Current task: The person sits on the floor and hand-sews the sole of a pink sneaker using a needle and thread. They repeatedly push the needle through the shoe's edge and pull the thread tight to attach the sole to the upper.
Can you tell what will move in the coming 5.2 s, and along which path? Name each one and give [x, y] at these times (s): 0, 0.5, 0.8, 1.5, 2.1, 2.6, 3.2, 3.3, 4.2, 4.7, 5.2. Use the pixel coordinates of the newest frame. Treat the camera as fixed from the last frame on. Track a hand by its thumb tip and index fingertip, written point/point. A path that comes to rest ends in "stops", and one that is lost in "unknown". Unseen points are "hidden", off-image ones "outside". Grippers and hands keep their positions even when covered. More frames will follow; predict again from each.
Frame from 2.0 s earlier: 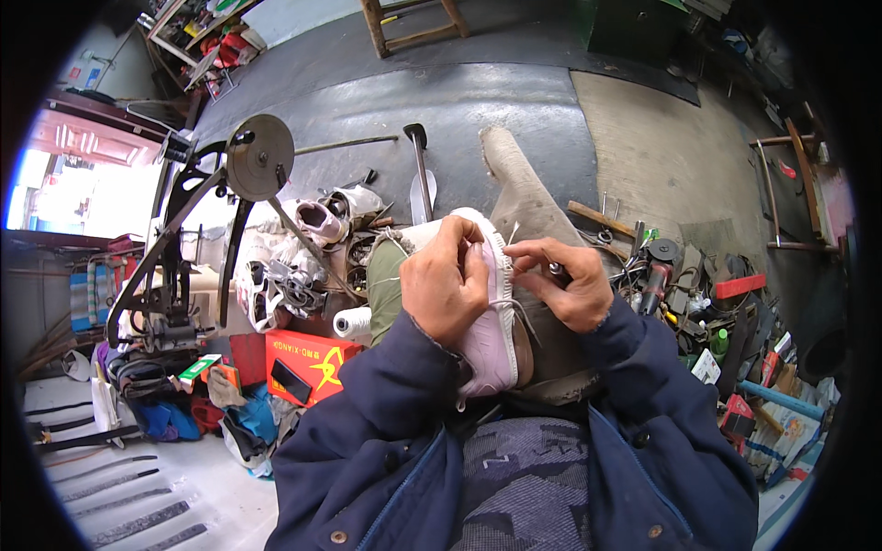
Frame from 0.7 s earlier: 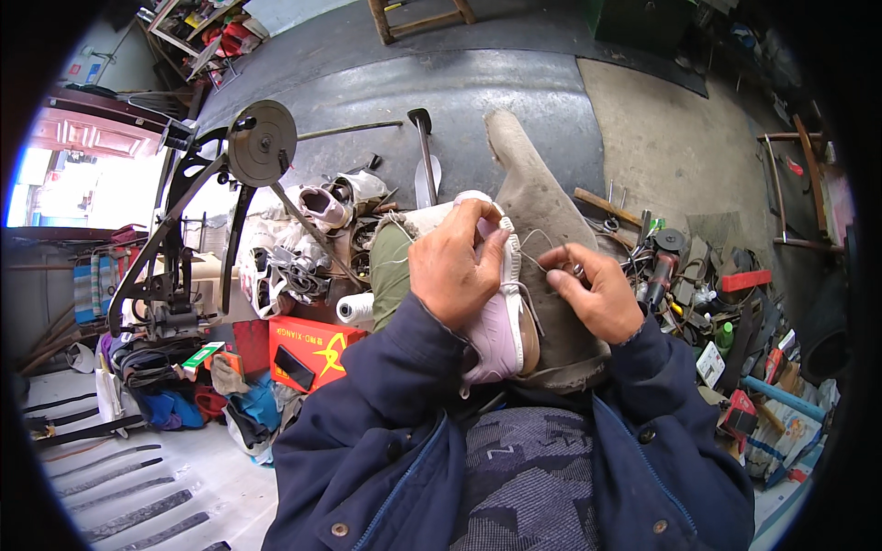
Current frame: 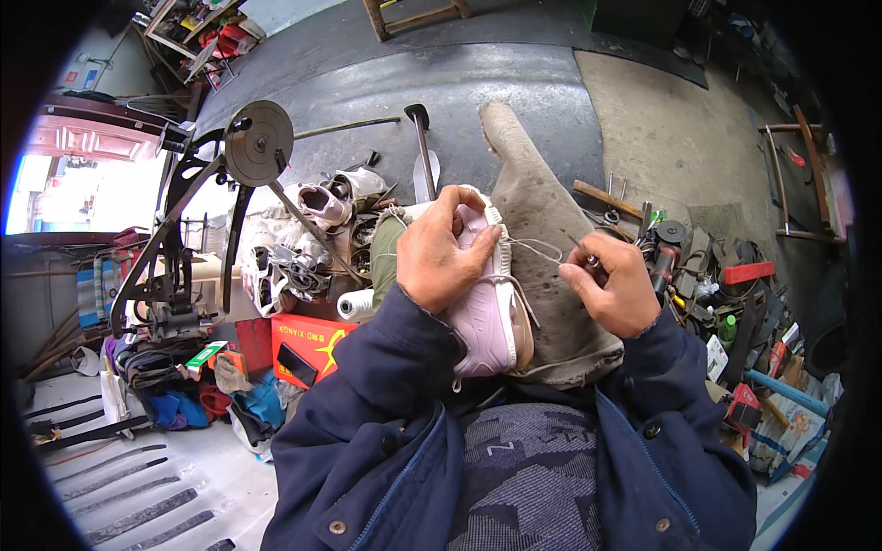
metal sewing awl: [590, 259] [580, 232] [568, 226] [521, 282] [553, 267] [544, 273] [538, 270] [537, 267] [537, 261] [533, 260] [542, 261]
white sewing thread: [537, 248] [523, 242] [516, 248] [399, 297] [386, 347] [373, 307] [373, 336] [373, 337] [374, 346] [371, 373] [427, 335]
left hand: [494, 233]/[475, 209] [486, 235]/[468, 212] [487, 234]/[468, 211] [436, 353]/[454, 324] [348, 369]/[356, 378] [368, 351]/[385, 372] [390, 374]/[402, 394] [393, 374]/[405, 394] [394, 378]/[407, 399] [296, 394]/[308, 396] [492, 371]/[486, 321]
right hand: [568, 267]/[576, 265] [552, 217]/[547, 231] [545, 223]/[547, 242] [504, 288]/[514, 283] [516, 277]/[540, 269] [501, 280]/[535, 284] [500, 277]/[530, 276] [501, 275]/[531, 274] [502, 268]/[530, 267] [502, 267]/[528, 267] [514, 265]/[533, 267]

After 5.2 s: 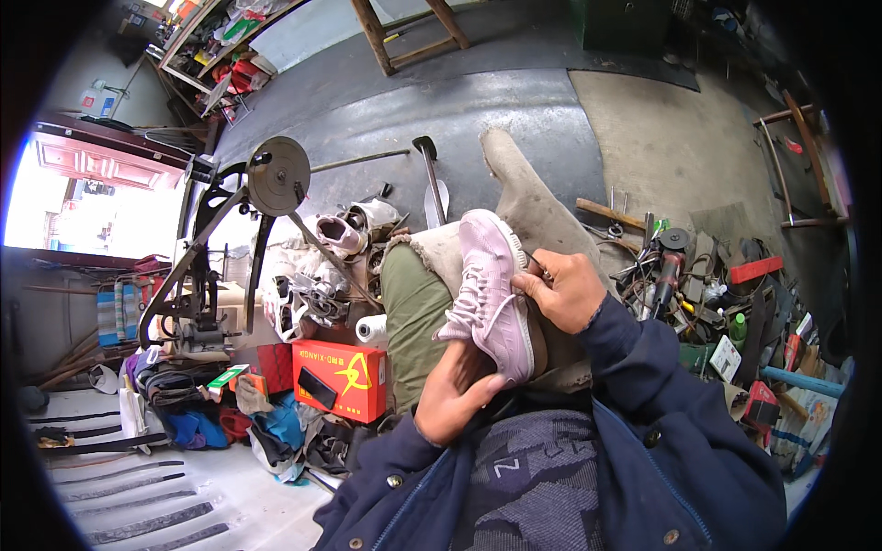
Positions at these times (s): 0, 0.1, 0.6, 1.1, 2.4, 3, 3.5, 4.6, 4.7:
metal sewing awl: [543, 273] [543, 272] [605, 249] [544, 313] hidden hidden hidden hidden hidden
white sewing thread: [442, 352] [456, 340] [550, 259] [550, 262] hidden hidden hidden hidden hidden
left hand: [500, 377]/[493, 331] [519, 351]/[515, 322] [497, 321]/[496, 291] [500, 320]/[502, 295] [490, 333]/[493, 303] [479, 355]/[477, 346] [431, 361]/[433, 360] [484, 307]/[500, 291] [483, 309]/[501, 295]
right hand: [516, 279]/[535, 280] [520, 278]/[537, 281] [605, 252]/[590, 225] [551, 306]/[526, 277] [518, 286]/[519, 283] [527, 288]/[524, 281] [534, 286]/[530, 281] [522, 274]/[529, 276] [523, 278]/[529, 278]

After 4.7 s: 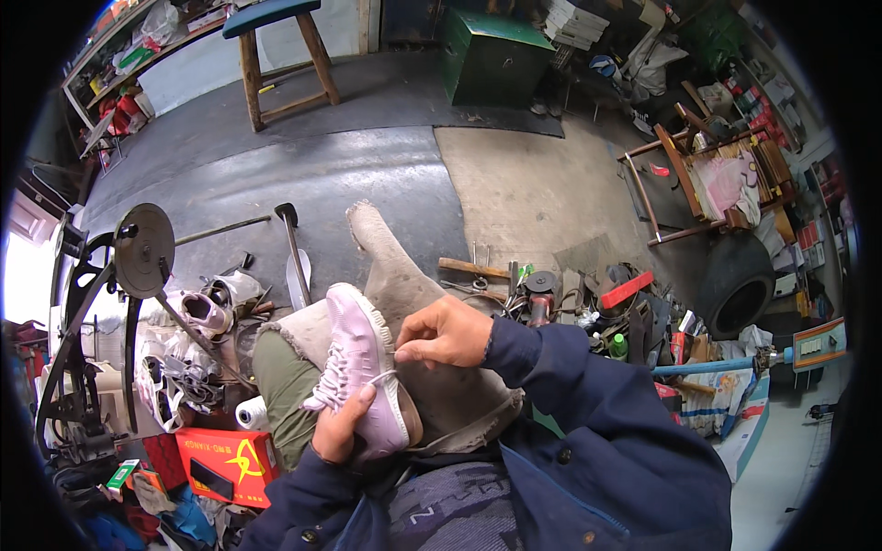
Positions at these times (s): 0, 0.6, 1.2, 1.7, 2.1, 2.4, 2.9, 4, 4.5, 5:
pink sneaker: [365, 372] [369, 356] [369, 352] [363, 366] [363, 366] [364, 367] [364, 358] [366, 369] stops
metal sewing awl: hidden hidden hidden [407, 358] [442, 330] [412, 333] [432, 336] [436, 341] [411, 342] [408, 335]
white sewing thread: hidden hidden [424, 328] [413, 331] [403, 334] [285, 421] [399, 346] [379, 337] [367, 336] [369, 337]
left hand: [365, 393]/[379, 374] [386, 405]/[388, 372] [384, 395]/[388, 364] [358, 396]/[368, 371] [368, 395]/[375, 373] [339, 427]/[332, 450] [372, 411]/[385, 406] [353, 346]/[349, 342] [356, 345]/[356, 341] [353, 342]/[352, 335]
right hand: [401, 357]/[406, 355] [392, 362]/[420, 338] [415, 346]/[458, 332] [409, 371]/[378, 327] [411, 348]/[436, 344] [383, 360]/[405, 338] [410, 354]/[420, 341] [413, 346]/[404, 327] [389, 356]/[374, 339] [389, 341]/[385, 337]

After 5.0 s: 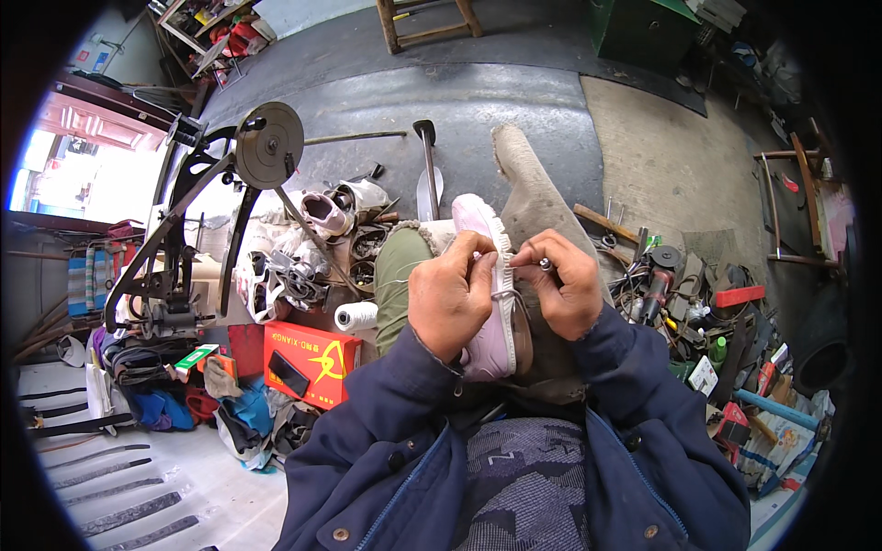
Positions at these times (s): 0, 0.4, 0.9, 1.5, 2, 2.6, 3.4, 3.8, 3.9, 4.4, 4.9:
pink sneaker: [496, 292] [495, 295] [481, 298] [479, 297] [476, 297] [476, 299] [488, 300] stops
metal sewing awl: [544, 263] [551, 285] [536, 303] [539, 288] [538, 291] [532, 289] [625, 347] [640, 391] [643, 392] hidden hidden
white sewing thread: [504, 256] [425, 272] [406, 314] [400, 352] [391, 337] hidden hidden hidden hidden hidden hidden
left hand: [486, 258]/[487, 250] [486, 270]/[494, 255] [386, 368]/[392, 351] [375, 376]/[399, 383] [414, 372]/[423, 389] [343, 372]/[365, 370] [321, 343]/[325, 332] [333, 331]/[343, 317] [332, 333]/[342, 322] [376, 342]/[377, 333] [349, 354]/[353, 353]
right hand: [524, 265]/[521, 260] [530, 296]/[530, 294] [520, 307]/[525, 301] [498, 298]/[534, 298] [502, 297]/[531, 302] [501, 290]/[529, 291] [624, 353]/[626, 343] [633, 392]/[638, 390] [636, 393]/[644, 390] [652, 345]/[654, 336] [618, 272]/[615, 251]

